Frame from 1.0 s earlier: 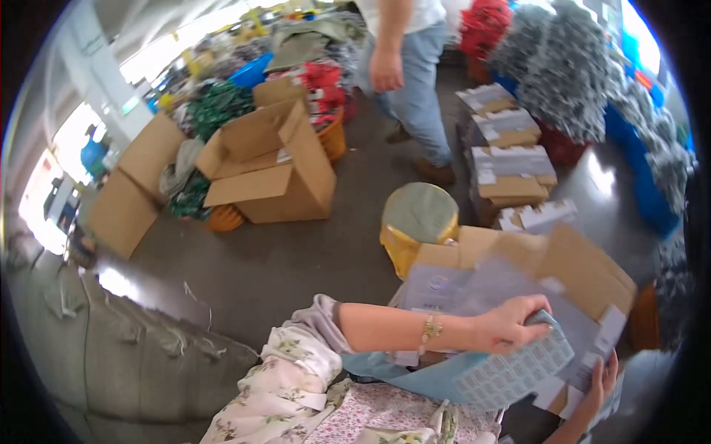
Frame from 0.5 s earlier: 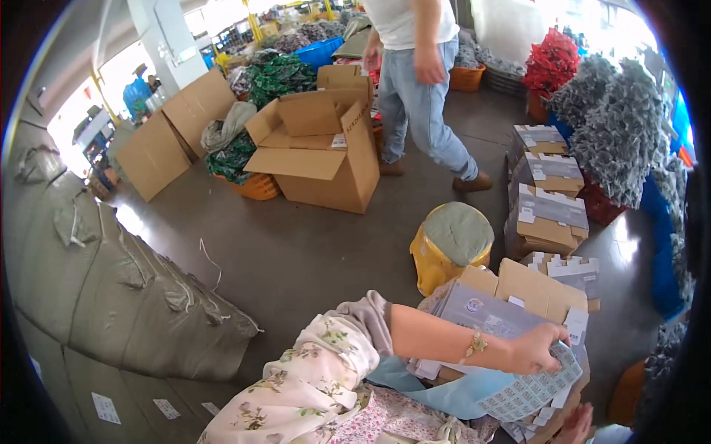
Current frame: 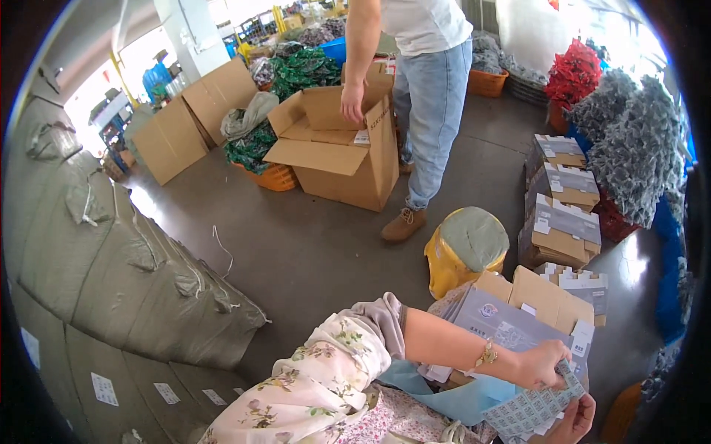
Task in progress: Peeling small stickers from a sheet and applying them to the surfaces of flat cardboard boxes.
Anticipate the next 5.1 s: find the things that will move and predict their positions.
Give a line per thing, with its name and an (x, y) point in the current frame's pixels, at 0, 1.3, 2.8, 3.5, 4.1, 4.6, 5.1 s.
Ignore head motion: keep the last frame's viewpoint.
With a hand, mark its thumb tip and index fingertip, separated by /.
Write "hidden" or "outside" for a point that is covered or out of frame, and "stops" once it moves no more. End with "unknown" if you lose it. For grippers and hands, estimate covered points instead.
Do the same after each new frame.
sticker sheet with blue backing: (524, 408) (495, 410) (499, 388) (495, 385) (511, 363) (517, 395) (507, 415)
flat grey and brown cardboard box: (520, 324) (520, 324) (523, 324) hidden hidden hidden (600, 366)
left hand: (561, 386)/(559, 376) (529, 391)/(526, 386) (565, 389)/(570, 374) (565, 365)/(574, 355) (594, 315)/(594, 308) (544, 370)/(544, 367) (531, 396)/(526, 395)
right hand: (576, 398)/(579, 396) (573, 385)/(573, 389) (584, 350)/(589, 350) (599, 382)/(596, 377) (578, 356)/(579, 352) (569, 377)/(570, 372) (576, 384)/(577, 384)

